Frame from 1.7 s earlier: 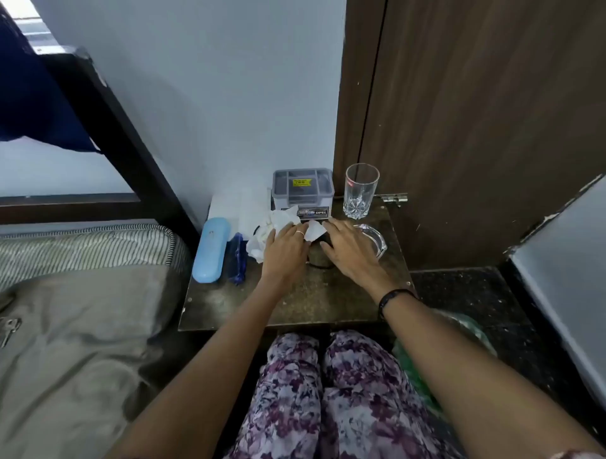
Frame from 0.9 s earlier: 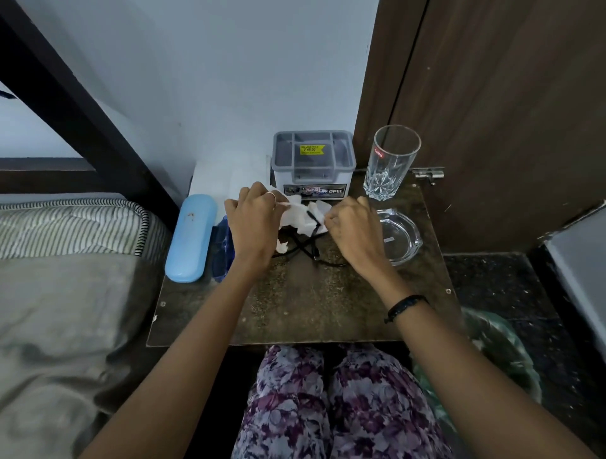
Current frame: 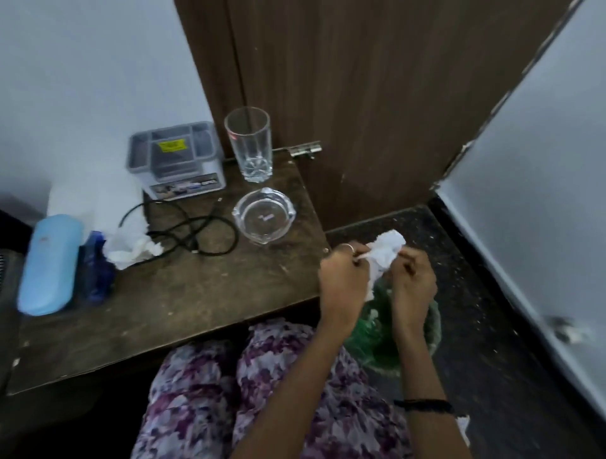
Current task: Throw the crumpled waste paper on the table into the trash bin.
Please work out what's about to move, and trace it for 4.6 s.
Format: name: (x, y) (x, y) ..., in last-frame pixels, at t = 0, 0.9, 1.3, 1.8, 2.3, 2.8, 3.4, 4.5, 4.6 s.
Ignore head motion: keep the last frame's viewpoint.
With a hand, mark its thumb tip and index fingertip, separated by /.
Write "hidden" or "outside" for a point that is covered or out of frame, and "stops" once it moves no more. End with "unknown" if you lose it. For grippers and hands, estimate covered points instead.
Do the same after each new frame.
crumpled white paper: (383, 254) (390, 296) (365, 304) (320, 318) (320, 318) (320, 318) hidden hidden hidden
crumpled white paper: (130, 246) (130, 246) (130, 246) (135, 240) (196, 224) (162, 222) (405, 284) hidden hidden
left hand: (361, 259)/(368, 248) (381, 299)/(388, 295) (304, 246)/(312, 226) (122, 260)/(116, 244) (163, 243)/(160, 237) (125, 229)/(125, 223) (377, 278)/(379, 276) (312, 252)/(325, 232) (260, 250)/(270, 230)
right hand: (398, 257)/(394, 250) (399, 300)/(392, 295) (321, 236)/(313, 228) (143, 240)/(156, 235) (193, 234)/(201, 234) (174, 224)/(183, 225) (413, 296)/(421, 285) (325, 241)/(321, 236) (272, 240)/(265, 236)

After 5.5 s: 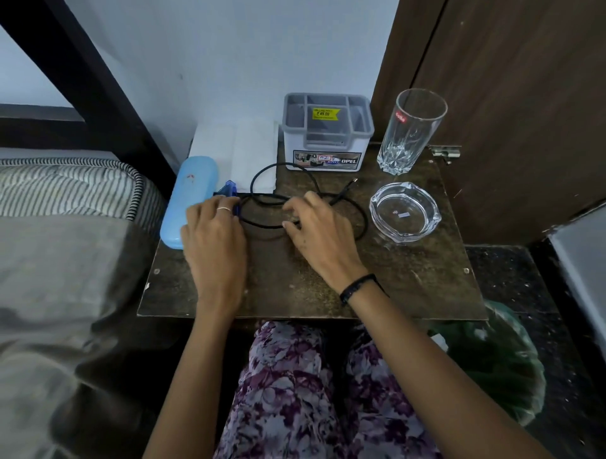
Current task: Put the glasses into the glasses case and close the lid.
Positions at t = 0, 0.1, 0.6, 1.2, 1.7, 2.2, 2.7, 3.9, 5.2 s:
light blue glasses case: (188, 197) (193, 187) (193, 191) (333, 225) (339, 265) (326, 259) (322, 261) (327, 255) (332, 259)
blue sunglasses: (230, 197) (230, 197) (230, 197) (230, 197) (230, 197) (230, 197) (230, 197) (226, 197) (335, 266)
left hand: (229, 219)/(231, 200) (210, 220)/(211, 198) (203, 212)/(194, 175) (360, 253)/(342, 201) (315, 283)/(288, 230) (321, 271)/(296, 233) (321, 282)/(291, 223) (320, 285)/(291, 228) (324, 283)/(268, 214)
right hand: (283, 219)/(286, 205) (269, 211)/(270, 198) (265, 189)/(264, 187) (342, 223)/(345, 215) (362, 251)/(344, 242) (338, 272)/(331, 237) (340, 267)/(338, 239) (231, 198)/(250, 212) (374, 246)/(364, 232)

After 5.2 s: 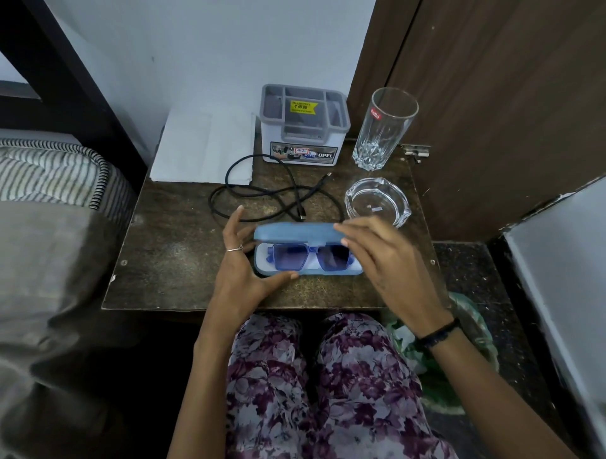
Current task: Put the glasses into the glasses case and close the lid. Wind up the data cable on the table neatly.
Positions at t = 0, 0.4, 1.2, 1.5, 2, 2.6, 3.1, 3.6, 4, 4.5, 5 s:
light blue glasses case: (308, 251) (310, 251) (270, 223) (167, 217) (174, 213) (180, 218) stops
black data cable: (276, 193) (276, 193) (276, 193) (276, 193) (259, 192) (302, 214) (315, 200) (321, 199) (307, 168) (312, 187) (310, 162)
left hand: (300, 274)/(244, 206) (300, 263)/(283, 218) (269, 250)/(232, 219) (189, 226)/(142, 239) (207, 231)/(146, 229) (302, 215)/(322, 220) (280, 154)/(286, 136) (293, 169)/(333, 183) (296, 169)/(303, 178) (274, 154)/(323, 163) (296, 161)/(303, 144)
right hand: (349, 237)/(339, 224) (332, 268)/(332, 238) (315, 254)/(324, 218) (292, 244)/(289, 217) (300, 205)/(304, 205) (339, 196)/(323, 188) (287, 216)/(273, 215) (311, 161)/(304, 168) (301, 190)/(298, 201) (305, 186)/(293, 170) (305, 215)/(301, 236)

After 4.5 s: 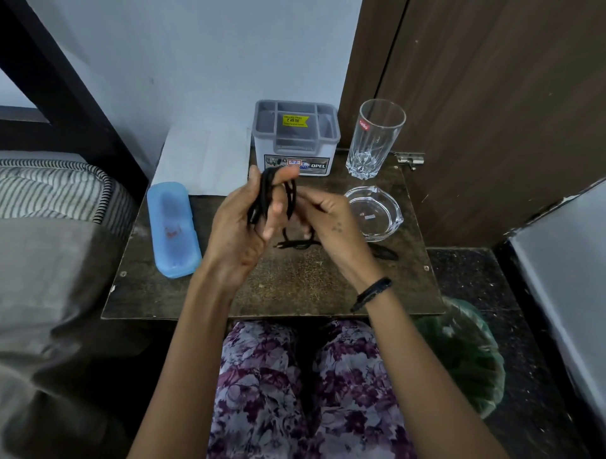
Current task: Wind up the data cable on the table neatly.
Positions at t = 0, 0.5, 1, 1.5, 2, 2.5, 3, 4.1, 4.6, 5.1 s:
black data cable: (272, 199) (266, 174) (257, 180) (281, 202) (281, 197) (286, 203) (263, 181) (284, 228) (296, 240) (285, 230)
left hand: (260, 168)/(305, 174) (283, 172)/(291, 157) (251, 158)/(258, 143) (269, 195)/(269, 229) (274, 172)/(308, 170) (295, 194)/(302, 217) (266, 166)/(282, 149) (266, 201)/(271, 229) (286, 218)/(291, 232) (275, 210)/(294, 214)
right hand: (294, 197)/(281, 182) (293, 225)/(289, 245) (264, 210)/(248, 208) (332, 159)/(323, 185) (294, 196)/(298, 219) (291, 206)/(303, 212) (286, 206)/(276, 224) (307, 215)/(302, 213) (323, 197)/(317, 198) (307, 216)/(300, 217)

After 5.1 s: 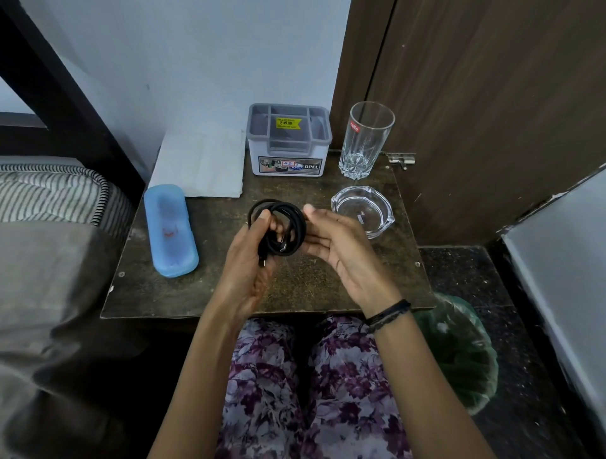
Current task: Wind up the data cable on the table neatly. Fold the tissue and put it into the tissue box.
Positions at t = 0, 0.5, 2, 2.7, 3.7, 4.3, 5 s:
black data cable: (278, 228) (283, 224) (292, 234) (281, 226) (261, 230) (215, 216) (215, 216)
single white tissue: (199, 163) (199, 163) (199, 163) (199, 163) (199, 163) (199, 163) (199, 145)
stack of white tissues: (199, 165) (199, 165) (199, 165) (199, 165) (199, 165) (199, 165) (197, 150)
left hand: (269, 209)/(287, 213) (278, 208)/(291, 215) (288, 221)/(296, 216) (275, 214)/(282, 214) (246, 230)/(244, 217) (182, 170)/(187, 162) (186, 157)/(164, 145)
right hand: (300, 215)/(293, 216) (310, 207)/(305, 205) (305, 231)/(309, 222) (300, 214)/(297, 211) (279, 226)/(280, 220) (242, 178)/(254, 206) (219, 175)/(220, 173)

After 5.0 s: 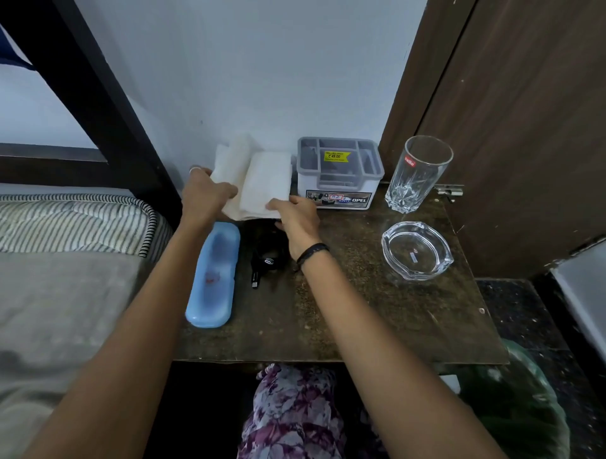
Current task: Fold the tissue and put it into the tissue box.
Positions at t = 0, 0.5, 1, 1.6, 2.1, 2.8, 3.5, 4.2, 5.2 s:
single white tissue: (252, 180) (333, 243) (339, 274) (336, 274) (347, 274) (363, 278) (372, 269) (368, 260) (349, 129)
stack of white tissues: (250, 185) (334, 249) (341, 280) (342, 282) (326, 273) stops
left hand: (235, 190)/(214, 178) (315, 260)/(285, 232) (306, 306)/(294, 254) (317, 295)/(287, 249) (347, 287)/(304, 242) (326, 269)/(328, 259) (353, 277)/(344, 260) (343, 282)/(338, 282) (318, 160)/(319, 151)
right hand: (267, 208)/(269, 206) (363, 268)/(378, 251) (369, 276)/(377, 282) (363, 292)/(373, 279) (359, 293)/(373, 280) (376, 283)/(376, 278) (377, 265)/(381, 262) (370, 280)/(368, 256) (355, 162)/(359, 155)

